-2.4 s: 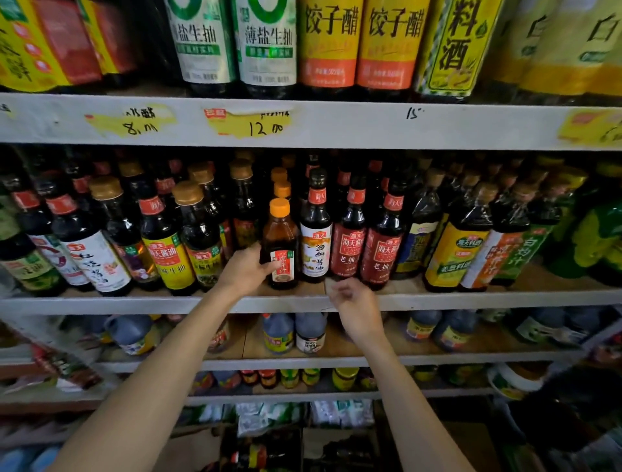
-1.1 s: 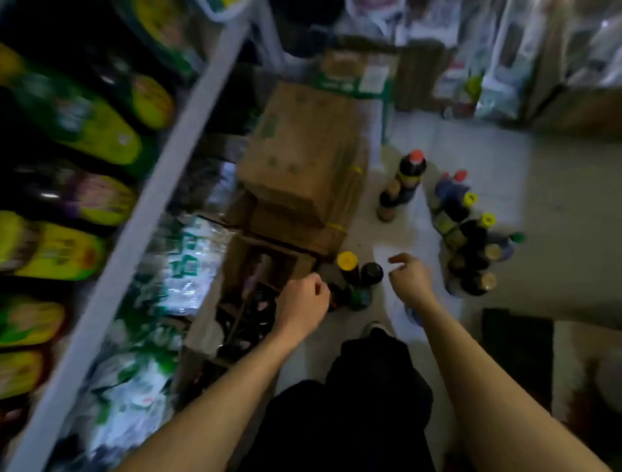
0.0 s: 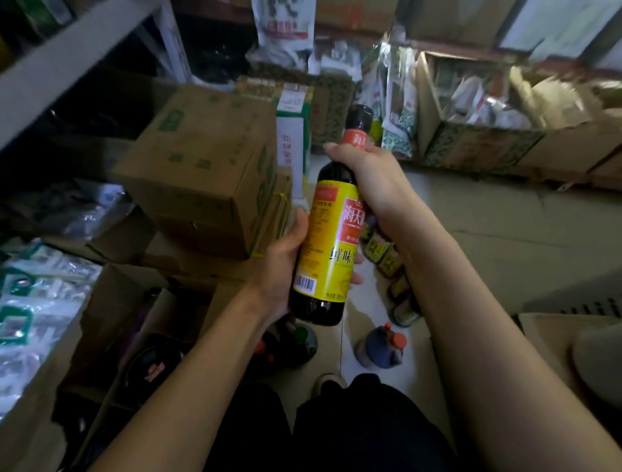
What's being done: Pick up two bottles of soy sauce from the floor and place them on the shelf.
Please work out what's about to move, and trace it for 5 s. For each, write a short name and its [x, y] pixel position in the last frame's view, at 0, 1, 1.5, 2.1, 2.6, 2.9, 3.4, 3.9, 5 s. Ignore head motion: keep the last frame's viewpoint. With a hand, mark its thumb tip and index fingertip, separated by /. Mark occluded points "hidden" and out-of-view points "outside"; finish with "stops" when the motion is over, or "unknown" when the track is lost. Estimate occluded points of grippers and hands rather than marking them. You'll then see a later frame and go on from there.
black-capped soy sauce bottle with yellow and red label: [332, 229] [238, 233] [209, 258] [162, 266] outside hidden hidden hidden hidden
green squeeze bottle with yellow cap: hidden hidden [279, 305] [289, 227] [218, 207] [89, 172] hidden hidden hidden
left hand: [313, 213]/[359, 239] [237, 218]/[292, 238] [208, 247]/[252, 264] [166, 245]/[230, 258] outside/[139, 241] unknown
right hand: [325, 148]/[334, 168] [287, 262]/[293, 261] [275, 295]/[287, 277] [323, 161]/[330, 139] [242, 13]/[277, 2] outside unknown

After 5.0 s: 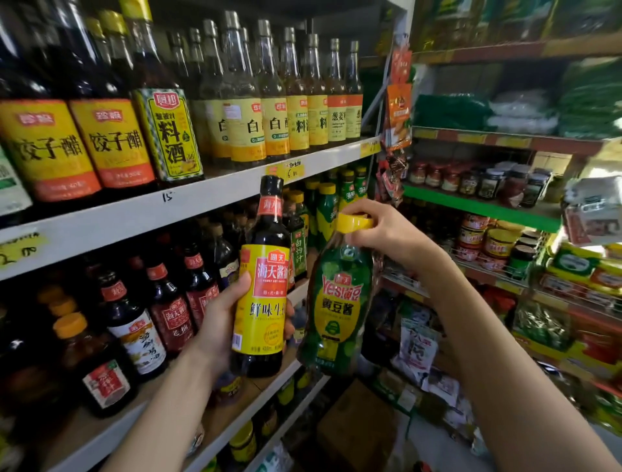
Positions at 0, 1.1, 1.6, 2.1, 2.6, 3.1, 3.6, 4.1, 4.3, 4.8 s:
black-capped soy sauce bottle with yellow and red label: [262, 287] [286, 277] [278, 281] [252, 288] [68, 452] outside outside outside outside outside
green squeeze bottle with yellow cap: [340, 300] [319, 234] [314, 232] [314, 232] [314, 232] [314, 232] [314, 232] [314, 232] [314, 232] hidden
left hand: [258, 278]/[292, 293] [298, 271]/[285, 274] [286, 274]/[277, 277] [254, 274]/[269, 283] [51, 438]/[132, 418] outside outside outside outside outside
right hand: [345, 239]/[337, 218] [325, 216]/[309, 204] [314, 212]/[296, 201] [275, 239]/[271, 235] [44, 373]/[26, 378] outside outside outside outside outside

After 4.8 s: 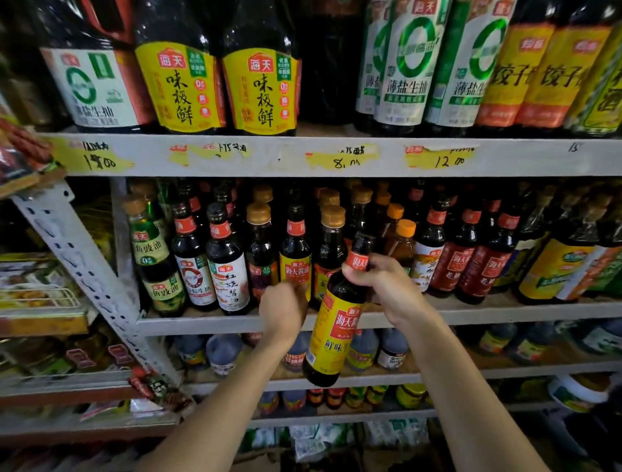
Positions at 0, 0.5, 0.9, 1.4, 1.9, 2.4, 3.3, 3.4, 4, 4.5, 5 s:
black-capped soy sauce bottle with yellow and red label: [338, 319] [338, 315] [333, 317] [342, 319] [344, 317] [351, 322] [312, 304] [308, 298] [294, 270] [291, 265] [290, 266]
black-capped soy sauce bottle with yellow and red label: [295, 261] [296, 260] [296, 259] [296, 258] [296, 252] [296, 247] [289, 251] [289, 251] hidden hidden hidden
left hand: [302, 286]/[297, 300] [302, 285]/[295, 295] [299, 287]/[293, 300] [296, 294]/[294, 303] [296, 291]/[296, 291] [296, 287]/[296, 287] [301, 315]/[304, 304] [313, 329]/[305, 297] [297, 296]/[277, 279] [296, 291]/[273, 288] [296, 288]/[275, 284]
right hand: [340, 267]/[339, 260] [337, 265]/[337, 260] [334, 270]/[334, 262] [344, 275]/[343, 265] [345, 274]/[345, 265] [352, 280]/[352, 273] [310, 244]/[311, 244] [304, 241]/[306, 241] [282, 237]/[293, 232] [277, 236]/[289, 231] [275, 218]/[302, 205]

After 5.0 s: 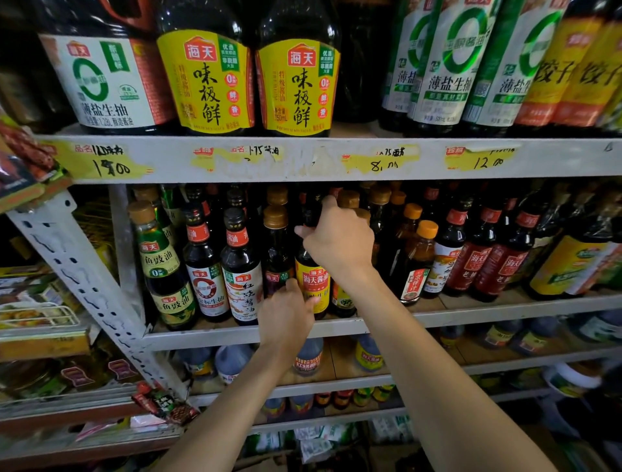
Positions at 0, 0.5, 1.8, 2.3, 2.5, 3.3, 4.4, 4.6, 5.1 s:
left hand: [317, 294]/[294, 291] [316, 298]/[304, 308] outside outside outside outside outside outside outside
right hand: [297, 223]/[324, 208] [312, 226]/[314, 205] outside outside outside outside outside outside outside

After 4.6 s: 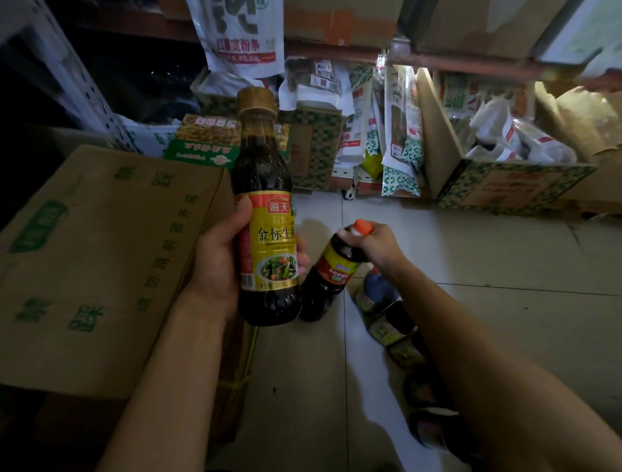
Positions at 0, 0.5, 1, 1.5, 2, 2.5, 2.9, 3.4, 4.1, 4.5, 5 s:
gold-capped soy sauce bottle with yellow label: [265, 219] [270, 214] [274, 208] hidden hidden hidden hidden hidden hidden hidden hidden
large soy sauce bottle with orange-red cap: [332, 271] [344, 215] [363, 230] hidden hidden hidden hidden hidden hidden hidden hidden
left hand: [264, 206]/[304, 224] [261, 199]/[309, 212] [271, 191]/[340, 210] unknown
right hand: [337, 234]/[345, 237] [360, 144]/[364, 156] [352, 157]/[356, 158] unknown

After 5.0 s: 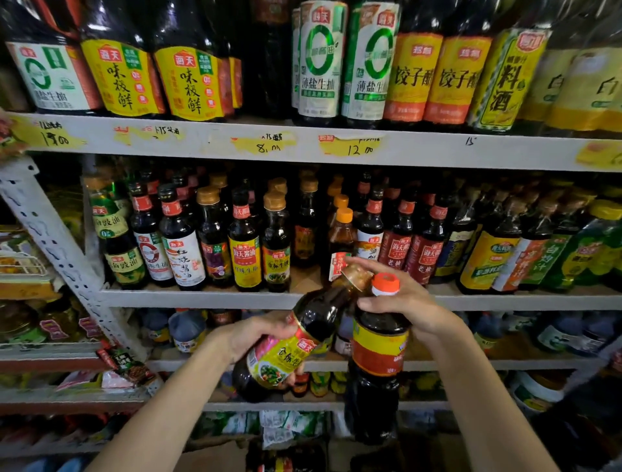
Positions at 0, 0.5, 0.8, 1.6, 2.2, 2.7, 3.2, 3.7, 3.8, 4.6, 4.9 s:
gold-capped soy sauce bottle with yellow label: [296, 338] [341, 322] [347, 297] [320, 249] [311, 246] stops
large soy sauce bottle with orange-red cap: [377, 358] [433, 318] [438, 304] [393, 298] [394, 295] [389, 301] [391, 297] [397, 276] [402, 278] [373, 192] [341, 164]
left hand: [304, 334]/[317, 336] [374, 328]/[358, 278] [382, 304]/[364, 266] [341, 249]/[335, 223] [322, 231]/[319, 205] [311, 216]/[319, 188] [380, 259]/[380, 263] [375, 233]/[397, 241] [373, 232]/[403, 238] [345, 138]/[382, 147] [303, 102]/[355, 110]
right hand: [357, 305]/[345, 259] [399, 279]/[379, 246] [403, 264]/[385, 231] [372, 255]/[369, 227] [372, 255]/[370, 235] [367, 262]/[365, 246] [380, 236]/[384, 233] [383, 188]/[380, 194] [390, 186]/[385, 192] [372, 56]/[367, 63] outside/[329, 13]

